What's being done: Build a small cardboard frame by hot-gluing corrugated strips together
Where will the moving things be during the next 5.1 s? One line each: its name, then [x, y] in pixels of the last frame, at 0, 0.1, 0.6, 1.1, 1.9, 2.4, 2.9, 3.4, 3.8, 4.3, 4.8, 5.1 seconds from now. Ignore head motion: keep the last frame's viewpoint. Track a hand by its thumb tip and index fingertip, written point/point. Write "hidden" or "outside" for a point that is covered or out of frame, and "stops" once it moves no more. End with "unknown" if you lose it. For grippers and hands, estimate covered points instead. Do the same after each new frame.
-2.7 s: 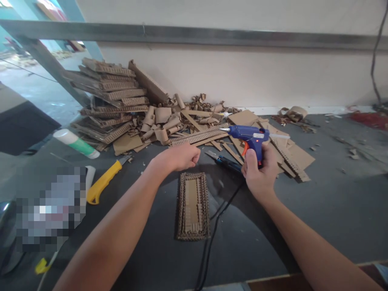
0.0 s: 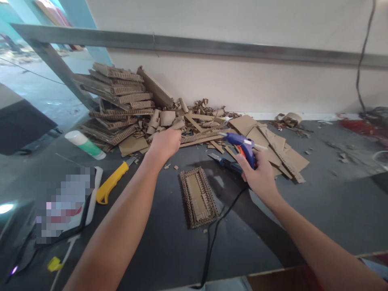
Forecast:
blue hot glue gun: [243, 147] [240, 156] [249, 199] stops
short corrugated cardboard strip: hidden hidden hidden hidden [152, 175] [152, 175] [179, 171] [201, 168] [198, 168] [195, 169] stops
thin corrugated cardboard strip: hidden hidden hidden hidden [180, 169] [193, 166] stops
left hand: [178, 141]/[179, 145] [177, 139]/[178, 141] [188, 146]/[185, 139] [184, 144]/[182, 138] [179, 145]/[178, 138] [168, 160]/[158, 162] [171, 163]/[168, 167] [196, 169]/[197, 169] [194, 170]/[193, 167] [191, 169]/[191, 168] stops
right hand: [236, 159]/[241, 160] [236, 166]/[242, 167] [245, 216]/[263, 219] [206, 153]/[205, 152] [198, 161]/[196, 159] [204, 154]/[203, 154] [209, 160]/[209, 162] [202, 168]/[199, 170] [201, 167]/[199, 169] [200, 167]/[196, 167] stops

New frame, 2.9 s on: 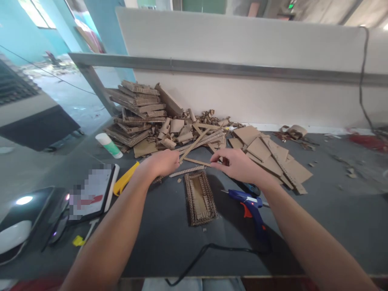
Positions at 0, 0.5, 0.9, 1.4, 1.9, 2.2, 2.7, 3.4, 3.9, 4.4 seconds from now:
short corrugated cardboard strip: [185, 170] [203, 169] [201, 169] [198, 169] [197, 168] [197, 169] [199, 169] [205, 173] [202, 175] [199, 173]
left hand: [178, 165]/[175, 168] [199, 171]/[200, 171] [198, 172]/[197, 169] [195, 170]/[195, 170] [195, 171]/[196, 171] [195, 171]/[195, 171] [195, 171]/[195, 170] [188, 167]/[190, 169] [193, 174]/[195, 175] [194, 180]/[195, 180]
right hand: [212, 164]/[211, 165] [205, 170]/[202, 172] [204, 169]/[202, 172] [203, 170]/[200, 170] [203, 170]/[199, 169] [203, 170]/[198, 170] [203, 168]/[201, 169] [224, 171]/[220, 172] [213, 169]/[213, 171] [205, 170]/[205, 173]

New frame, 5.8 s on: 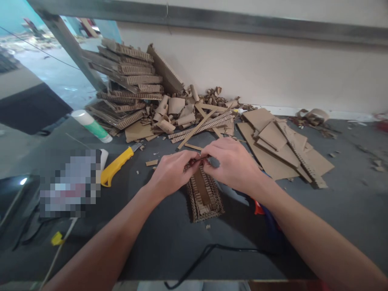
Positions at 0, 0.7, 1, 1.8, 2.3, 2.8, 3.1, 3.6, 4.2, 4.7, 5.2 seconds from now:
blue hot glue gun: [261, 209] [261, 209] [261, 209] [260, 203] [260, 166] [220, 158] [224, 157] [224, 158] [226, 158] [226, 159] [249, 149]
short corrugated cardboard strip: [201, 159] [205, 157] hidden hidden hidden hidden [189, 149] [191, 151] [192, 154] [191, 155] [192, 160]
left hand: [198, 162]/[198, 160] [201, 165]/[203, 167] [197, 158]/[198, 153] [191, 153]/[191, 150] [191, 152]/[194, 150] [190, 151]/[192, 151] [191, 151]/[191, 149] [194, 152]/[193, 151] [195, 155]/[194, 154] [195, 155]/[194, 155] [200, 162]/[198, 161]
right hand: [206, 160]/[202, 160] [209, 154]/[208, 158] [215, 157]/[216, 154] [255, 213]/[272, 210] [244, 182]/[259, 170] [221, 168]/[227, 158] [224, 166]/[228, 157] [226, 167]/[228, 156] [230, 167]/[232, 156] [229, 167]/[233, 156] [239, 157]/[248, 157]

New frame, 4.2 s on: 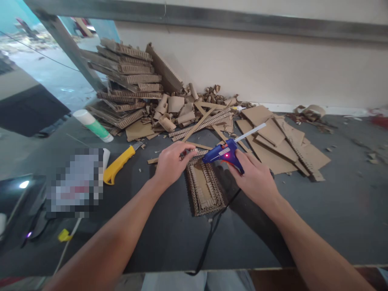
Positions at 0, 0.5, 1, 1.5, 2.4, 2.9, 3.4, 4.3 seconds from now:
blue hot glue gun: [226, 154] [226, 154] [249, 144] [245, 146] [262, 195] [252, 195] stops
short corrugated cardboard strip: [193, 151] [192, 152] [193, 157] [195, 163] [196, 160] [196, 159] [196, 159] hidden
left hand: [196, 152]/[195, 151] [196, 152]/[195, 152] [201, 159]/[199, 158] [202, 164]/[202, 164] [192, 154]/[190, 159] [192, 155]/[190, 161] stops
right hand: [230, 163]/[232, 152] [229, 163]/[233, 152] [238, 153]/[247, 153] [236, 155]/[244, 156] [262, 208]/[270, 205] [203, 164]/[202, 167] [204, 165]/[201, 167] [212, 168]/[211, 164]

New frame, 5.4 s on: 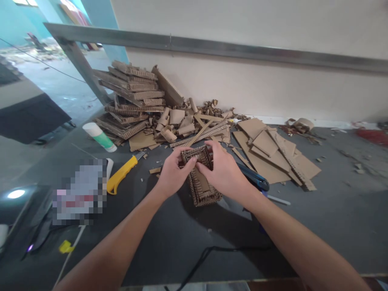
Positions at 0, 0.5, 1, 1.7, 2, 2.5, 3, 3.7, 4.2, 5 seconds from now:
left hand: [195, 158]/[192, 151] [201, 165]/[195, 149] [202, 170]/[198, 149] [202, 167]/[198, 149] [202, 169]/[199, 149] [201, 168]/[199, 149] [200, 168]/[198, 149] [199, 167]/[198, 148] [197, 162]/[196, 151] [196, 162]/[194, 155]
right hand: [201, 162]/[204, 146] [201, 155]/[203, 143] [201, 158]/[205, 146] [202, 159]/[200, 150] [202, 161]/[201, 152] [204, 161]/[202, 153] [203, 161]/[201, 153] stops

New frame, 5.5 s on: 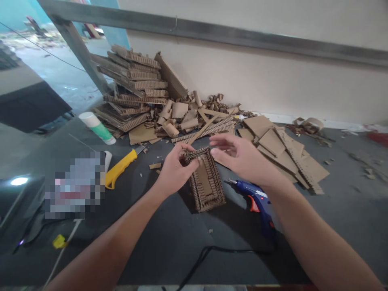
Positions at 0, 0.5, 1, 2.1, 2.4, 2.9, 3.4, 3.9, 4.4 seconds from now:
rectangular cardboard frame: [204, 180] [202, 169] [203, 150] [202, 147] [205, 150] [209, 152] [212, 157] [211, 158] [208, 161]
left hand: [198, 159]/[193, 154] [191, 154]/[181, 149] [204, 156]/[199, 146] [209, 161]/[199, 148] [211, 169]/[201, 151] [213, 169]/[202, 156] [212, 165]/[200, 160] [209, 164]/[203, 157] [212, 170]/[207, 152]
right hand: [212, 152]/[208, 143] [213, 171]/[207, 156] [214, 152]/[214, 141] [215, 153]/[215, 153] [212, 156]/[208, 159] [214, 157]/[211, 160] [215, 157]/[212, 162] [213, 158]/[210, 162] [212, 161]/[210, 169]

